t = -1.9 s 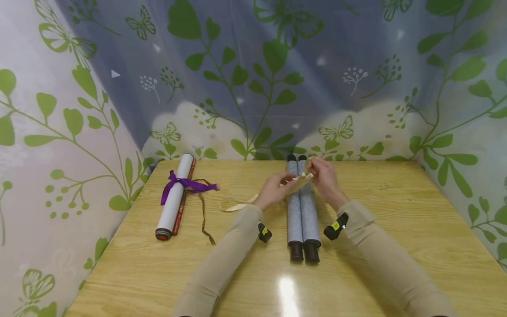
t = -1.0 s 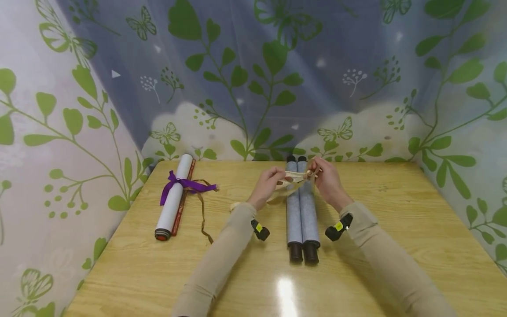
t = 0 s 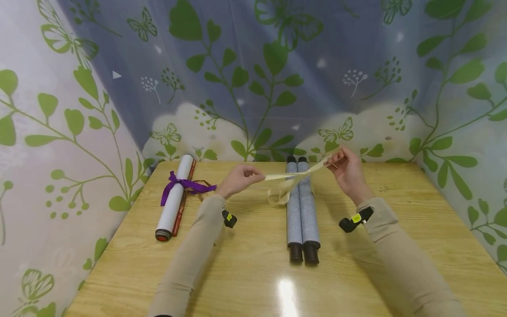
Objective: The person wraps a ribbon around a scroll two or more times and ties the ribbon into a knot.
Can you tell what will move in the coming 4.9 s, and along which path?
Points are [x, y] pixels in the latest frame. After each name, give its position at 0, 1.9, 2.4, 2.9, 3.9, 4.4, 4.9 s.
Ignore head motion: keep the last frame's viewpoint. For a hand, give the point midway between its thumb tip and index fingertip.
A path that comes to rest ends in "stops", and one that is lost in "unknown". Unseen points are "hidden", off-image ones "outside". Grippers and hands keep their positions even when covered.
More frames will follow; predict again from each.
cream satin ribbon: [296, 178] [299, 188] [300, 188] [299, 187] [300, 191] stops
left hand: [264, 176] [236, 170] [264, 178] [286, 182] [282, 186] [279, 189] [278, 187]
right hand: [337, 152] [364, 165] [323, 179] [308, 187] [311, 186] [312, 188] [312, 191]

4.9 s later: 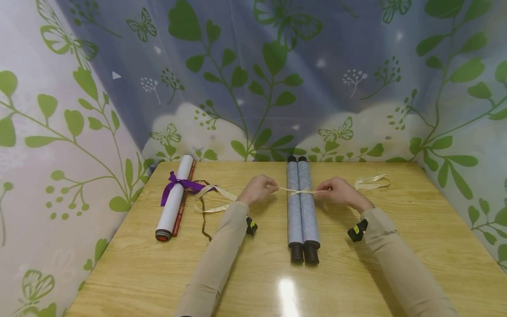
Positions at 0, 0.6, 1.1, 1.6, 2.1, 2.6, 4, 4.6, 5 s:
cream satin ribbon: [300, 192] [300, 192] [300, 191] [300, 191] [301, 191] [302, 189] [302, 177] stops
left hand: [278, 186] [277, 185] [281, 179] [277, 183] [279, 179] [294, 171] [301, 165] [299, 166] [299, 169]
right hand: [312, 191] [315, 189] [314, 182] [315, 179] [317, 180] [313, 170] [298, 167] [309, 167] [310, 168]

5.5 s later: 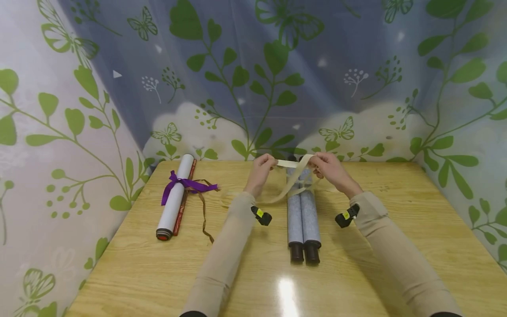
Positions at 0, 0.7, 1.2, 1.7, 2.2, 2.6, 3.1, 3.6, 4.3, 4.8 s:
cream satin ribbon: [298, 173] [298, 176] [296, 177] [300, 179] [308, 181] [304, 188] [302, 187] [299, 179] [306, 193] [302, 189]
left hand: [275, 163] [251, 149] [284, 163] [297, 166] [304, 185] [298, 186] [286, 200] [310, 205] [308, 182] [299, 168]

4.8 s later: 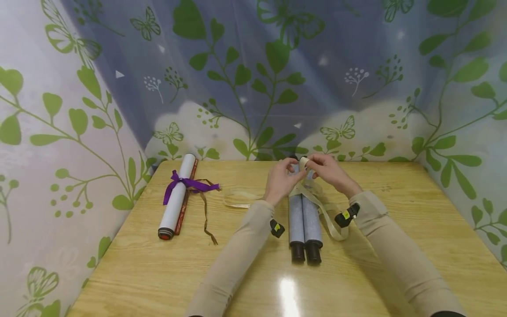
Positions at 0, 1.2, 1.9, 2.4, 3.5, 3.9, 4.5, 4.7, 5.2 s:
right hand: [302, 163] [302, 197] [312, 202] [323, 202] [302, 184] stops

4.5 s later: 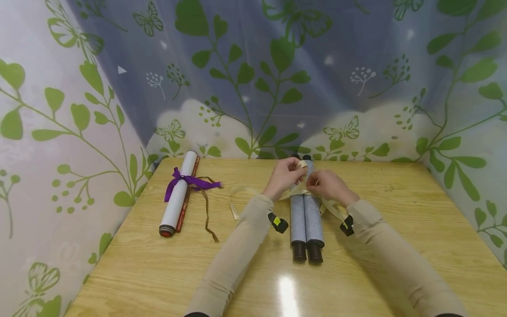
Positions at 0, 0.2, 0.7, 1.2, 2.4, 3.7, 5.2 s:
left hand: [304, 169] [305, 168] [305, 169] [305, 169] [305, 170] [281, 174] [266, 174]
right hand: [305, 185] [304, 185] [304, 184] [308, 187] [309, 183] [316, 180] [324, 183]

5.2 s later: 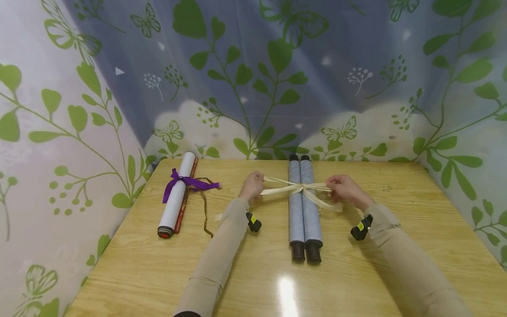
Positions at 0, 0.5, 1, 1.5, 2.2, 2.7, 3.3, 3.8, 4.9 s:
left hand: [264, 175] [265, 174] [262, 179] [260, 178] [261, 176] [255, 162] [263, 189] [263, 198] [261, 200]
right hand: [322, 183] [332, 168] [330, 179] [338, 182] [341, 171] [344, 165] [320, 195] [313, 193] [312, 191]

